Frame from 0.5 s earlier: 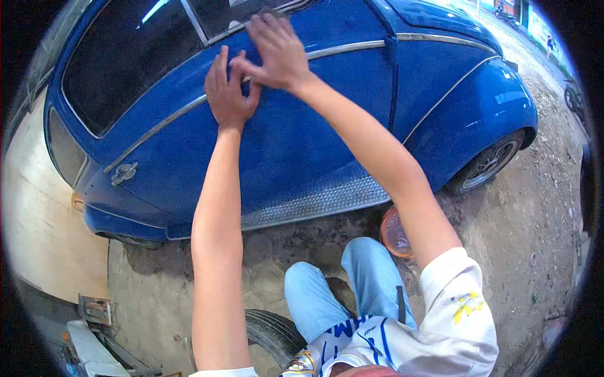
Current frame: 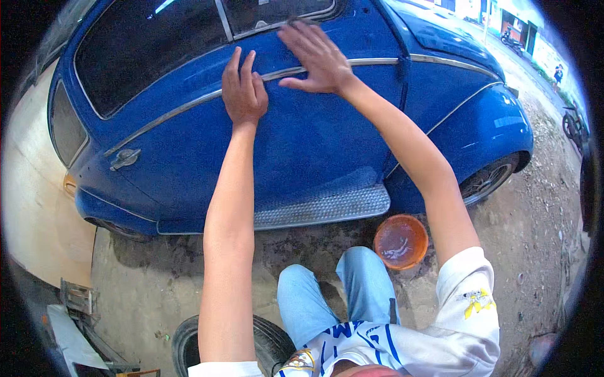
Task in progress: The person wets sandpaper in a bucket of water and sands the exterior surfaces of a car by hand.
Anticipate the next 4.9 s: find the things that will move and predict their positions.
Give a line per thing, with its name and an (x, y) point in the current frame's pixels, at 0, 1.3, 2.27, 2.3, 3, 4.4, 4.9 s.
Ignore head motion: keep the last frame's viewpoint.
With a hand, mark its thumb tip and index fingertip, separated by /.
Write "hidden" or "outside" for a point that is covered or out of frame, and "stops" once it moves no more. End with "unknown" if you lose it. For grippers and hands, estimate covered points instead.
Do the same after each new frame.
small dark sandpaper piece: (297, 25) (275, 50) (172, 88) (173, 91) (169, 90) (218, 59) (178, 90)
left hand: (258, 73)/(255, 51) (300, 90)/(280, 55) (207, 103)/(178, 85) (211, 100)/(178, 85) (223, 93)/(177, 83) (260, 81)/(220, 54) (225, 109)/(180, 90)
right hand: (285, 81)/(287, 33) (324, 52)/(324, 35) (313, 59)/(317, 26) (314, 58)/(318, 26) (321, 56)/(322, 26) (327, 55)/(325, 26) (287, 36)/(312, 11)

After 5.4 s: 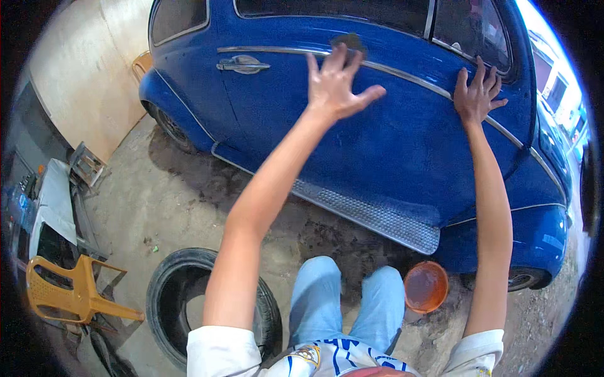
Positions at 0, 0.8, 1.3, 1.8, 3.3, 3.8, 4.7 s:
small dark sandpaper piece: (348, 46) (286, 44) (296, 34) (309, 22) (302, 39) (313, 36) hidden
left hand: (379, 92)/(349, 50) (323, 62)/(295, 41) (336, 57)/(298, 32) (347, 50)/(322, 16) (343, 49)/(306, 35) (356, 61)/(323, 34) (418, 228)/(425, 228)

